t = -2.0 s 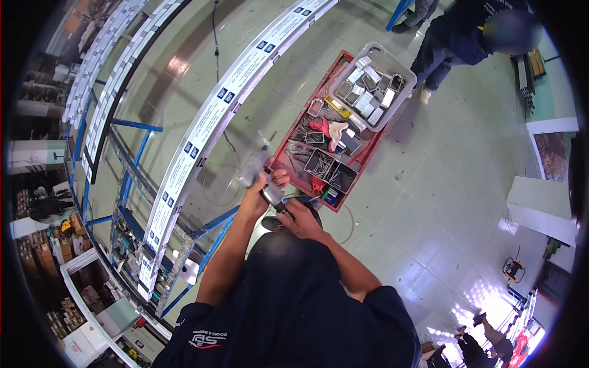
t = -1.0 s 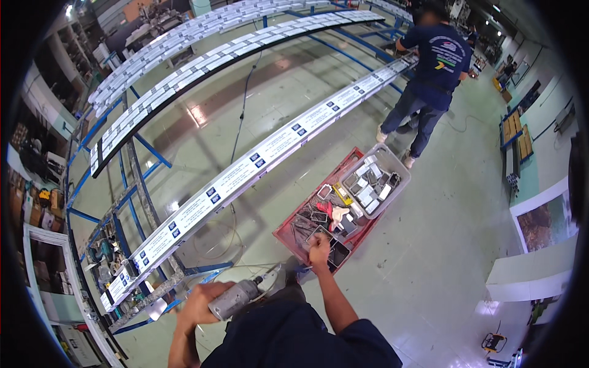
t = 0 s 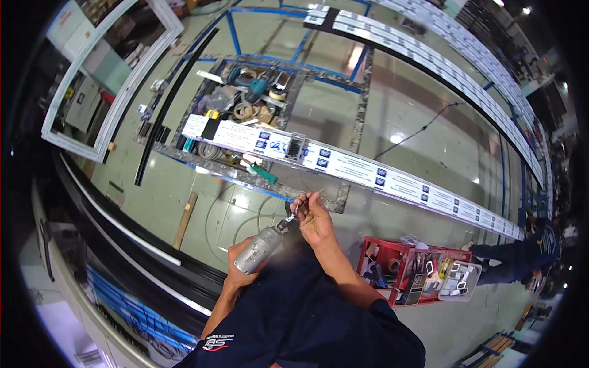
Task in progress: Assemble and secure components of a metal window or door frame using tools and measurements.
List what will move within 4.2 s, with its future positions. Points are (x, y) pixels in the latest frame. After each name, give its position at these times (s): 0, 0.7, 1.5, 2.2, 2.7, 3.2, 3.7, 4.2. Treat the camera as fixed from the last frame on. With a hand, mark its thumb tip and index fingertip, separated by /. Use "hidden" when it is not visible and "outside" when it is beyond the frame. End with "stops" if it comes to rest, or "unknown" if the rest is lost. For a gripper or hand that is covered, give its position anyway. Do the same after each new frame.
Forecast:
gray pneumatic screwdriver: (259, 249) (247, 175) (267, 151) (267, 152) (268, 150) (267, 149) (261, 157) (267, 154)
long metal screw: (297, 210) (277, 171) (287, 152) (288, 154) (295, 143) (294, 143) hidden hidden
left hand: (268, 258)/(264, 242) (243, 185)/(248, 166) (258, 156)/(263, 142) (254, 159)/(266, 135) (260, 154)/(267, 140) (258, 154)/(265, 141) (253, 161)/(258, 148) (258, 160)/(261, 148)
right hand: (317, 194)/(308, 196) (285, 165)/(279, 163) (283, 163)/(274, 159) (283, 167)/(278, 167) (283, 168)/(282, 172) stops

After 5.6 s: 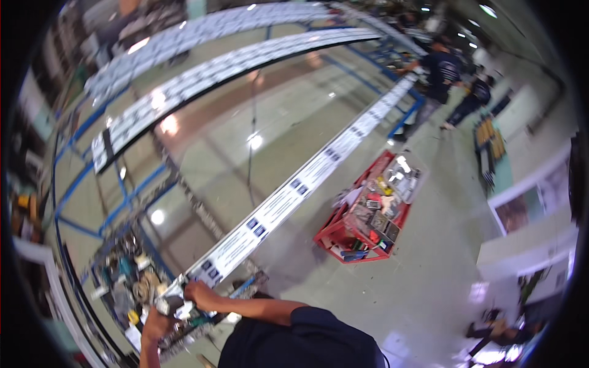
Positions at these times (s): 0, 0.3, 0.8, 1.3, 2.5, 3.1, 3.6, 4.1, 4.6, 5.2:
gray pneumatic screwdriver: (169, 305) (171, 291) (174, 289) (213, 316) (320, 275) (316, 282) (260, 340) (234, 364) (206, 344) (190, 331)
long metal screw: hidden hidden hidden hidden hidden hidden hidden (229, 310) (208, 294) (199, 288)
left hand: (181, 319)/(181, 303) (177, 307)/(178, 294) (180, 306)/(174, 302) (230, 317)/(223, 305) (327, 282)/(315, 275) (302, 321)/(303, 332) (271, 342)/(264, 332) (244, 364)/(233, 359) (219, 343)/(210, 336) (203, 328)/(196, 325)
right hand: (191, 299)/(189, 297) (192, 290)/(192, 288) (191, 290)/(189, 287) (286, 252)/(283, 248) (374, 237)/(380, 232) (380, 227)/(381, 224) (278, 262)/(275, 261) (226, 293)/(224, 293) (205, 280)/(205, 282) (198, 276)/(195, 279)

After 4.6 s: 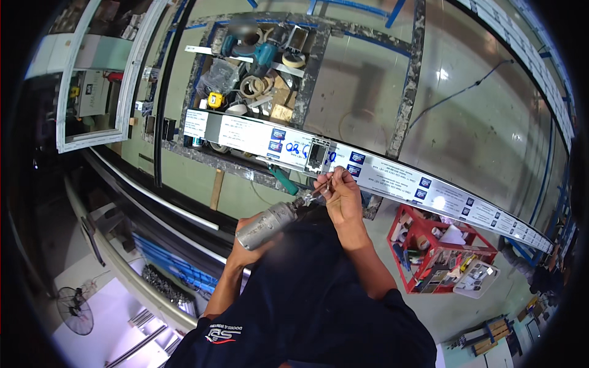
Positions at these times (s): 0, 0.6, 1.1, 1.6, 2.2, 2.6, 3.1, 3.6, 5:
gray pneumatic screwdriver: (266, 226) (274, 198) (298, 189) (309, 186) (319, 164) (317, 164) (317, 162) (314, 161) (237, 219)
long metal screw: (323, 186) (321, 170) (310, 171) (312, 169) (325, 157) hidden hidden hidden hidden
left hand: (280, 239)/(278, 224) (285, 220)/(281, 207) (291, 213)/(288, 191) (308, 208)/(295, 189) (299, 192)/(299, 166) (296, 193)/(295, 169) (293, 187)/(295, 168) (290, 184)/(295, 164) (263, 224)/(265, 200)
right hand: (337, 172)/(335, 173) (333, 158)/(326, 155) (319, 161)/(309, 159) (318, 162)/(309, 158) (326, 160)/(313, 162) (333, 166)/(322, 171) (333, 166)/(322, 171) (333, 165)/(321, 170) (308, 185)/(304, 180)

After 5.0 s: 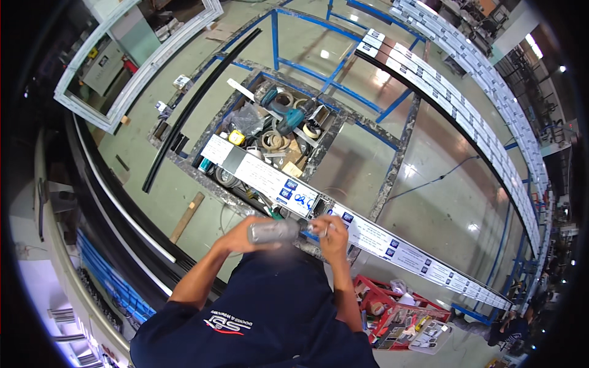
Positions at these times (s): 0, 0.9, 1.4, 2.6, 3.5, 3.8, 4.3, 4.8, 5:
gray pneumatic screwdriver: (274, 232) (286, 280) (288, 307) (253, 122) stops
long twin-rod metal jig: (400, 252) (400, 252) (400, 252) (400, 252) (391, 250) (398, 267) (390, 252) (399, 252) (405, 226)
left hand: (279, 248)/(283, 230) (280, 285)/(294, 274) (282, 307)/(288, 295) (245, 138)/(245, 122) (307, 202)/(310, 192) (302, 194)/(302, 183) (308, 201)/(311, 188) (324, 194)/(324, 185) (337, 173)/(337, 164)
right hand: (316, 227)/(315, 221) (320, 283)/(307, 286) (345, 319)/(335, 327) (315, 255)/(318, 253) (341, 242)/(337, 241) (339, 231)/(333, 241) (345, 231)/(340, 236) (359, 235)/(359, 237) (372, 221)/(369, 221)

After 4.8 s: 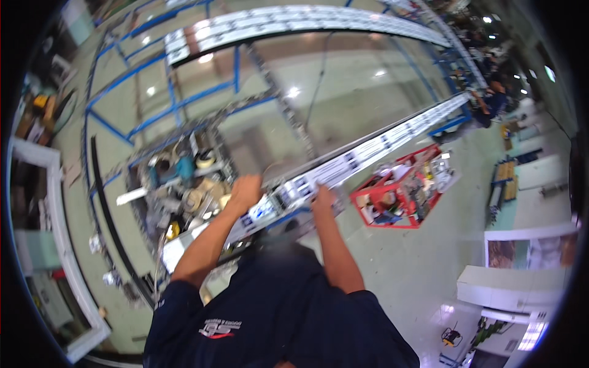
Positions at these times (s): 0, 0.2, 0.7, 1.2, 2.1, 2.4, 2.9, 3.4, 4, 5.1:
long twin-rod metal jig: (354, 158) (336, 140) (324, 126) (328, 130) stops
short hollow aluminum profile piece: (200, 143) (200, 143) (200, 143) (198, 151) (281, 226) (283, 238) (306, 200) (221, 209) (244, 209) (302, 207)
left hand: (263, 192)/(255, 187) (253, 169)/(244, 164) (242, 156)/(233, 153) (198, 166)/(198, 160) (282, 250)/(285, 238) (261, 257)/(263, 245) (181, 244)/(180, 242) (190, 224)/(186, 222) (183, 223)/(181, 220) (250, 227)/(243, 209)
right hand: (316, 181)/(317, 182) (313, 165)/(311, 167) (277, 216)/(284, 197) (278, 222)/(286, 197) (289, 229)/(286, 220) (292, 233)/(289, 227) (313, 197)/(309, 195) (223, 211)/(225, 205) (251, 206)/(247, 198) (311, 202)/(293, 197)

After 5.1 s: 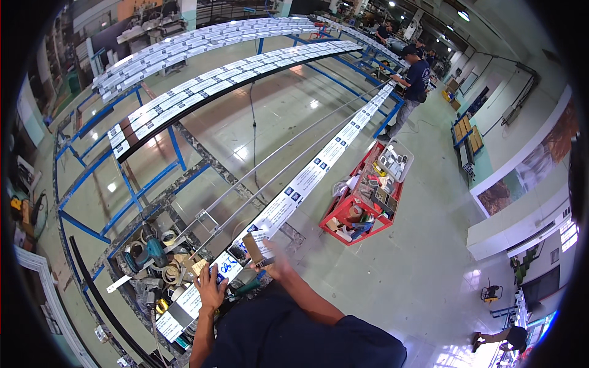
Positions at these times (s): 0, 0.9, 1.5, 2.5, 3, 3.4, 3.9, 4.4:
short hollow aluminum profile piece: (258, 247) (270, 232) (277, 227) (240, 250) (232, 255) (238, 253) stops
left hand: (226, 280)/(215, 267) (221, 274)/(215, 266) (220, 277)/(216, 269) (222, 275)/(217, 265) (221, 271)/(215, 263) (239, 261)/(240, 253) (240, 258)/(240, 268) (239, 259)/(232, 258)
right hand: (265, 241)/(250, 242) (271, 234)/(262, 220) (262, 236)/(281, 216) (239, 258)/(244, 240) (243, 255)/(236, 242) (248, 252)/(236, 236) (250, 267)/(238, 241) (248, 269)/(241, 242)

